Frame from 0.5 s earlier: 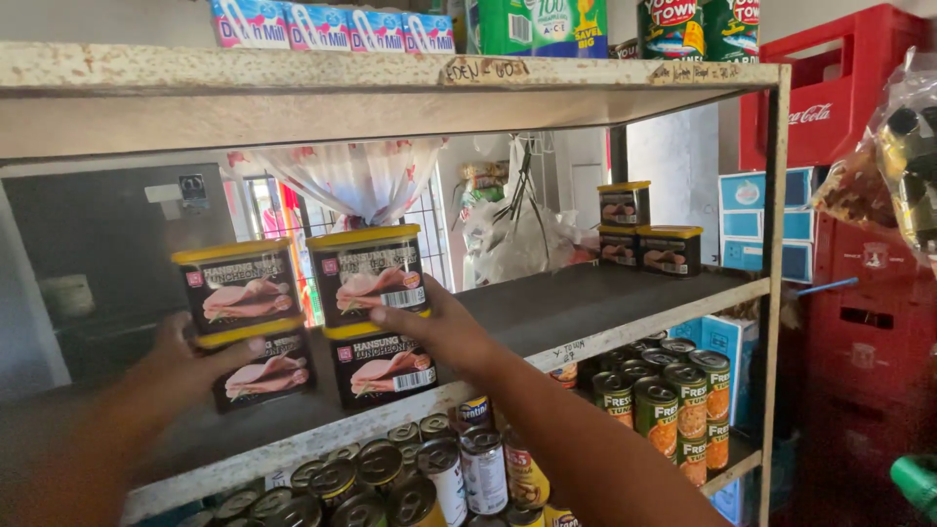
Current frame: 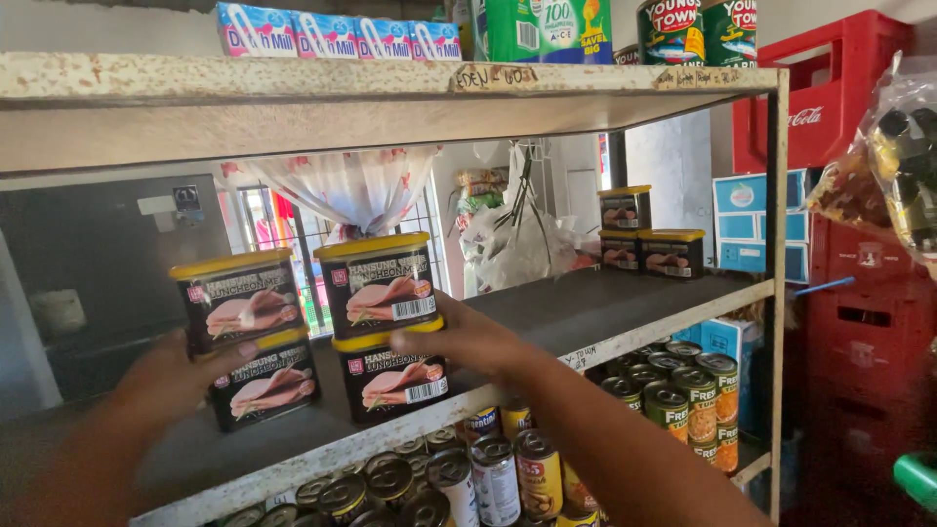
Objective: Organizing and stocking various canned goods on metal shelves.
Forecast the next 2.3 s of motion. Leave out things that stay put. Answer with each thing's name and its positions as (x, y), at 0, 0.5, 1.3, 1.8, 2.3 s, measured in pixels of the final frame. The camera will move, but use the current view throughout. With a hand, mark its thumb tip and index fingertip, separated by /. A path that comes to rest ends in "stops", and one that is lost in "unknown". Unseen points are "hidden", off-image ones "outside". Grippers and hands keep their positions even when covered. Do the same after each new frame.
stack of two black luncheon meat cans with yellow lids: (249, 340) (180, 362) (56, 380) (30, 392) hidden
stack of two black luncheon meat cans with yellow lids: (384, 328) (348, 325) (211, 342) (178, 354) (191, 341)
left hand: (253, 346)/(227, 354) (174, 368)/(162, 374) (48, 384)/(36, 393) (13, 403)/(26, 386) unknown
right hand: (402, 331)/(406, 299) (365, 361)/(362, 326) (224, 377)/(223, 345) (208, 393)/(220, 340) (347, 374)/(355, 289)

